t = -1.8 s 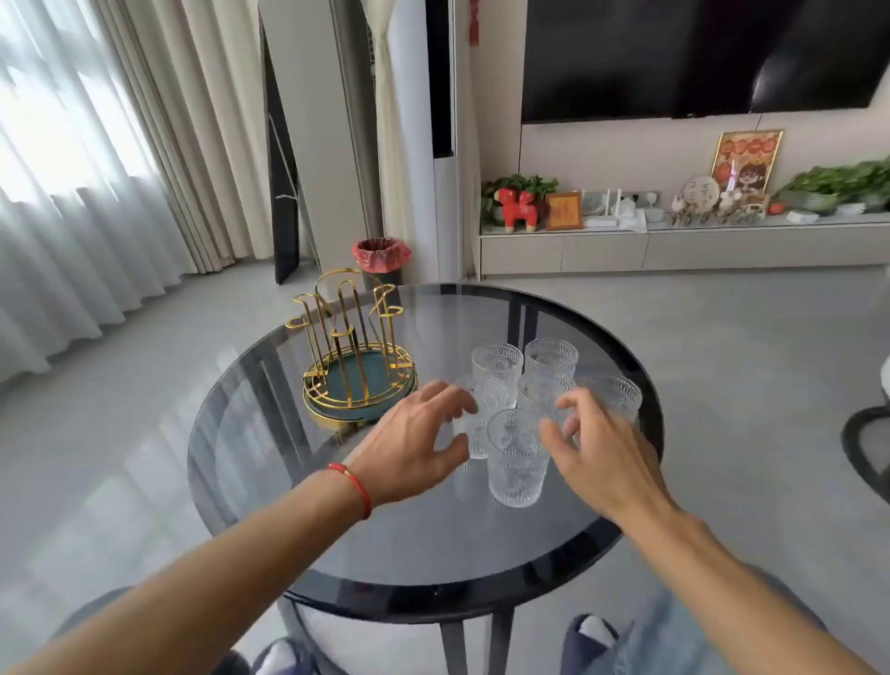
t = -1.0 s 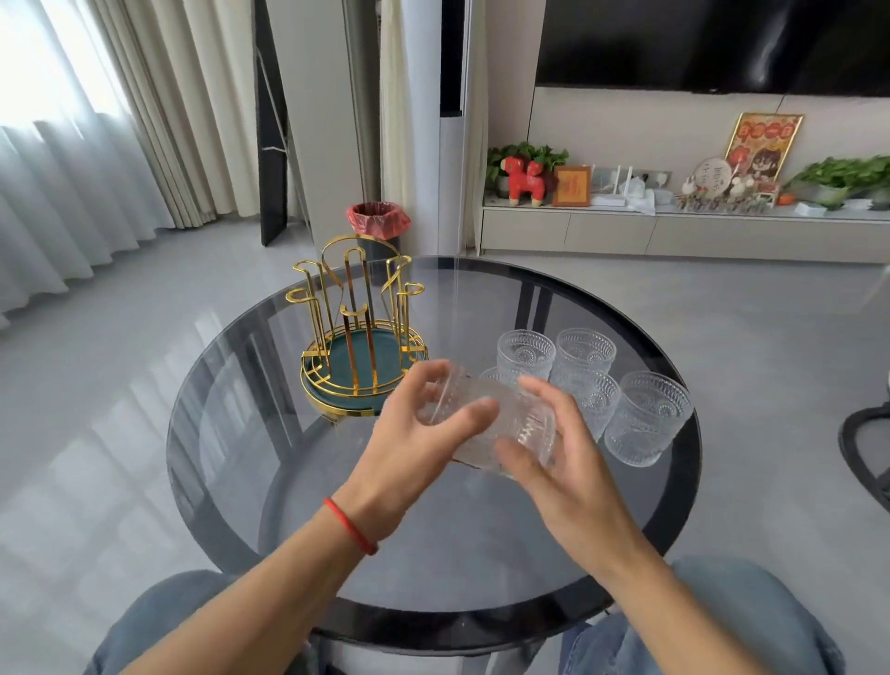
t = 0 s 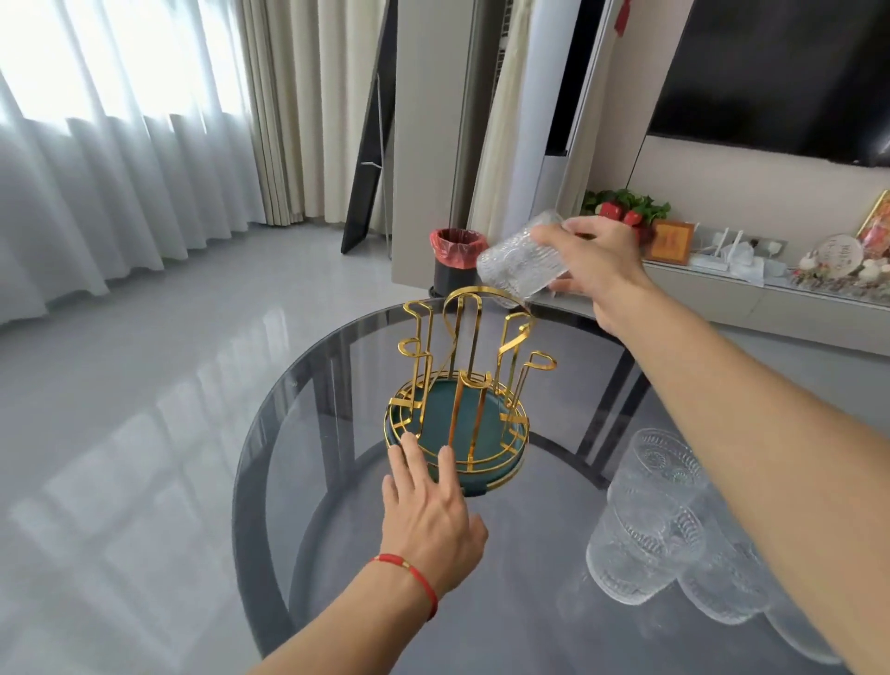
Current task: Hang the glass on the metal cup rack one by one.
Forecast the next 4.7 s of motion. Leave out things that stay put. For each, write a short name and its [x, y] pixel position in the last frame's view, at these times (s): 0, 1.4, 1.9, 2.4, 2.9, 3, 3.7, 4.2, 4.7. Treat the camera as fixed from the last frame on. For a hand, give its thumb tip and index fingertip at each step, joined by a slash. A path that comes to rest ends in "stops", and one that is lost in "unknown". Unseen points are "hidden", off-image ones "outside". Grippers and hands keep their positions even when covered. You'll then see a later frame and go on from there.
clear ribbed glass: [526, 259] [470, 329] stops
clear ribbed glass: [642, 546] [642, 546] [642, 546] [605, 532] [559, 469] [578, 461] [421, 252] [417, 313] [416, 337]
left hand: [476, 507]/[441, 443] [497, 521]/[467, 468] [569, 525]/[551, 562] [634, 597]/[585, 480] [570, 462]/[517, 434] [569, 464]/[524, 422] [475, 525]/[462, 454] [469, 509]/[452, 450] [466, 508]/[455, 457]
right hand: [532, 231]/[553, 231] [658, 405]/[643, 402] [619, 534]/[667, 493] [584, 575]/[607, 486] [611, 460]/[581, 461] [625, 452]/[601, 438] [417, 211]/[444, 184] [397, 289]/[417, 256] [406, 332]/[402, 287]

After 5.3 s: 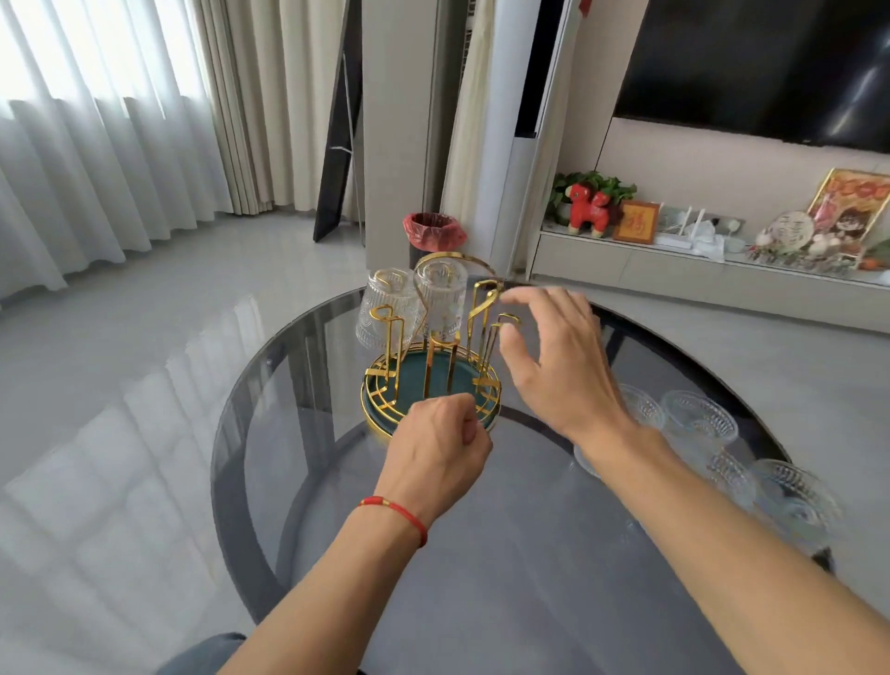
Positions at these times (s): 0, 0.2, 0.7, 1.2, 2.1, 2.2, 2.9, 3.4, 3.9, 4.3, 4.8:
clear ribbed glass: [623, 423] [623, 423] [599, 447] [550, 485] [591, 360] [592, 318] [507, 280] [490, 314] stops
clear ribbed glass: [720, 483] [720, 483] [720, 483] [720, 483] [720, 483] [720, 483] [720, 483] [720, 483] [720, 483] [720, 483] [692, 503]
left hand: [469, 426]/[460, 438] [491, 454]/[487, 460] [530, 483]/[524, 440] [587, 505]/[539, 419] [479, 442]/[470, 454] [480, 444]/[470, 448] [481, 446]/[464, 447] [480, 444]/[463, 443] [504, 447]/[486, 428] [575, 482]/[551, 495] [595, 501]/[567, 507]
right hand: [510, 325]/[506, 304] [571, 443]/[570, 410] [605, 454]/[595, 448] [603, 442]/[595, 431] [604, 350]/[636, 323] [602, 302]/[639, 291] [507, 286]/[520, 237] [488, 321]/[481, 273] [559, 328]/[544, 305] [646, 476]/[641, 453] [670, 487]/[715, 438]

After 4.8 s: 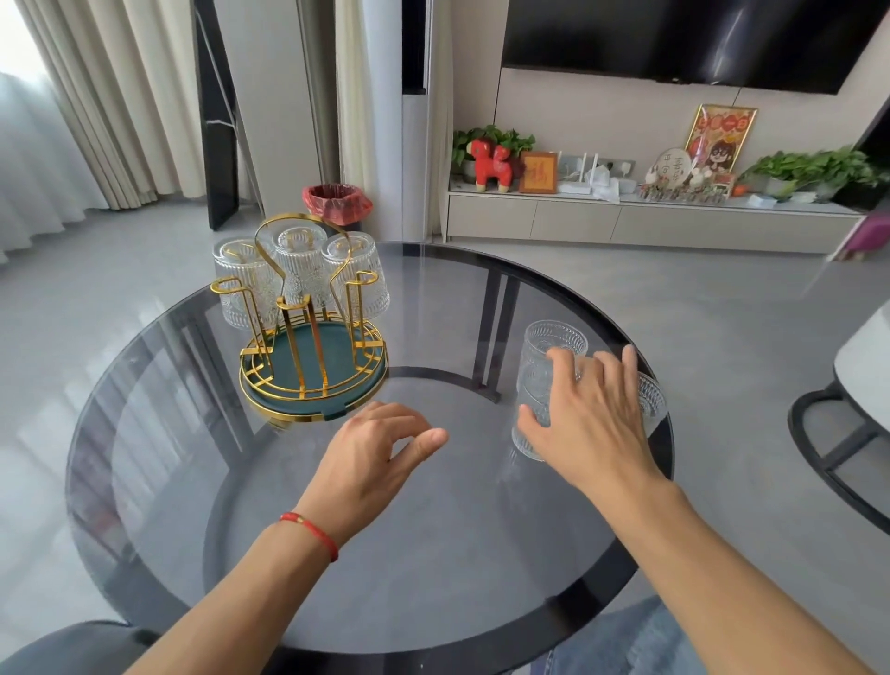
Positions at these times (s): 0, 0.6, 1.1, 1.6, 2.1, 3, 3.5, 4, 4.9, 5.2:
clear ribbed glass: [542, 416] [405, 417] [386, 343] [226, 255] [240, 316] stops
clear ribbed glass: [640, 405] [640, 405] [640, 405] [640, 405] [640, 405] [640, 405] [613, 415] [549, 444] [414, 341] [394, 267]
left hand: [445, 430]/[435, 443] [441, 437]/[396, 377] [384, 447]/[344, 377] [352, 466]/[337, 413] [347, 463]/[333, 424] [392, 410]/[397, 377] [457, 485]/[461, 423] [514, 491]/[490, 415] [406, 406]/[362, 368] [374, 441]/[353, 390]
right hand: [525, 406]/[561, 356] [420, 408]/[437, 360] [405, 320]/[420, 307] [194, 227]/[243, 169] [206, 298]/[251, 250] [409, 352]/[405, 350] [579, 414]/[644, 361] [523, 438]/[566, 364] [436, 324]/[439, 330] [398, 241]/[443, 228]

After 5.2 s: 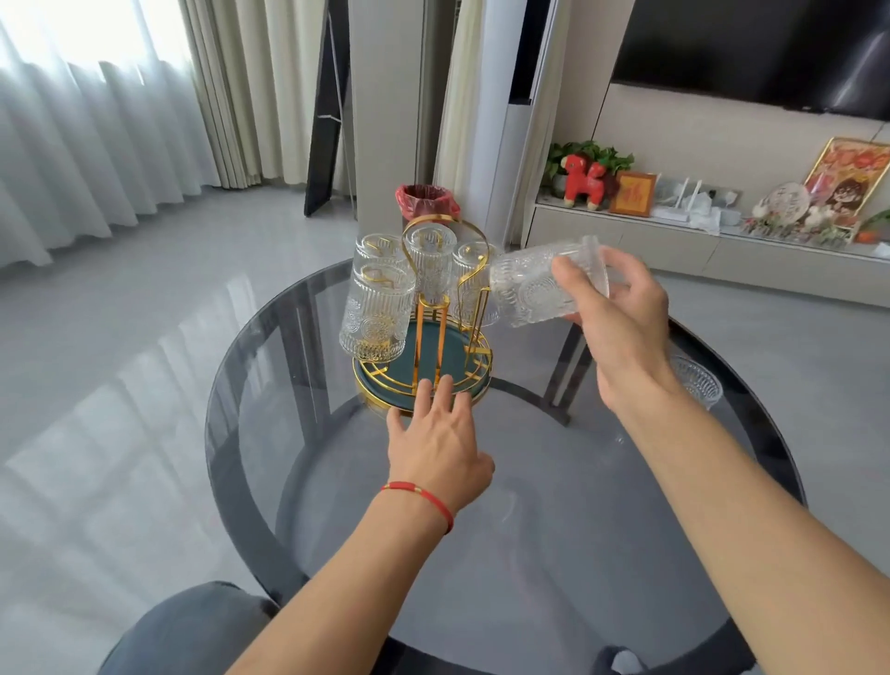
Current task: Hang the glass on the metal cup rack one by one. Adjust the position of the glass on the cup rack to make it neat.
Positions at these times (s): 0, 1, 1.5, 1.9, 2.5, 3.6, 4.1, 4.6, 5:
clear ribbed glass: [549, 283] [486, 321] [492, 321] stops
clear ribbed glass: [693, 385] [693, 385] [665, 398] [664, 405] [542, 419] [436, 316] [430, 336] stops
left hand: [484, 450]/[465, 395] [480, 442]/[460, 407] [519, 438]/[521, 401] [530, 453]/[534, 416] [560, 419]/[509, 368] [459, 460]/[446, 431] [459, 461]/[445, 436] [487, 456]/[463, 410] [470, 470]/[458, 435]
right hand: [557, 256]/[592, 247] [476, 319]/[521, 267] [640, 407]/[699, 356] [634, 408]/[676, 389] [542, 437]/[542, 374] [411, 299]/[447, 253] [407, 316]/[436, 282] [539, 323]/[532, 293] [495, 337]/[480, 288]

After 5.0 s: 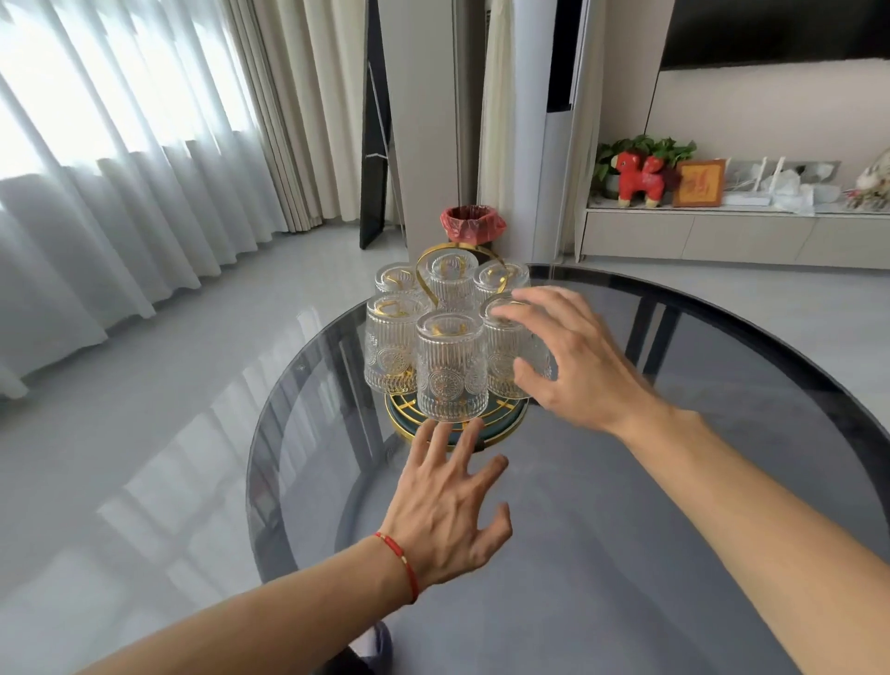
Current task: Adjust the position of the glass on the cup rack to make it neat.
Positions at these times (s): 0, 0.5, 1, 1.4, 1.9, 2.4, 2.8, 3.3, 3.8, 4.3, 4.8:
left hand: [503, 509]/[492, 468] [501, 493]/[494, 466] [496, 479]/[496, 464] [493, 475]/[497, 464] stops
right hand: [517, 363]/[498, 313] [539, 357]/[513, 314] [537, 362]/[517, 311] [546, 356]/[523, 313] [529, 238]/[501, 256] [519, 227]/[501, 273] [516, 233]/[503, 264] [506, 229]/[497, 263] [508, 228]/[499, 266] [487, 194]/[466, 239] [429, 193]/[437, 274]

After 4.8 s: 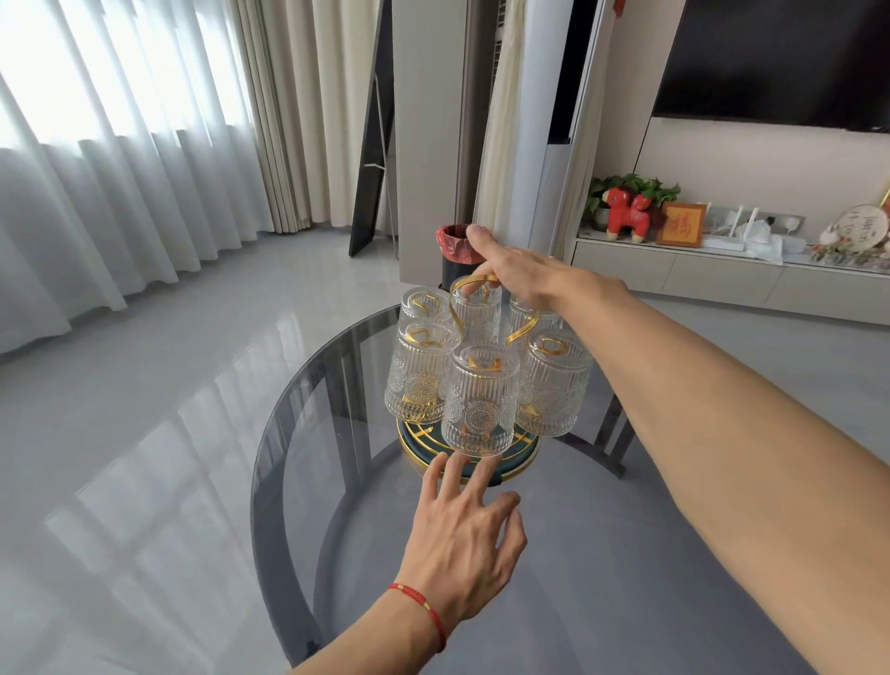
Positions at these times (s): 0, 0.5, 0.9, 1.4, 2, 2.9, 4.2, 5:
right hand: [469, 223]/[462, 301] [463, 223]/[461, 286] [474, 223]/[463, 284] [475, 224]/[464, 289] [401, 234]/[419, 314] [407, 247]/[419, 307] [414, 393]/[415, 322] [407, 403]/[399, 332]

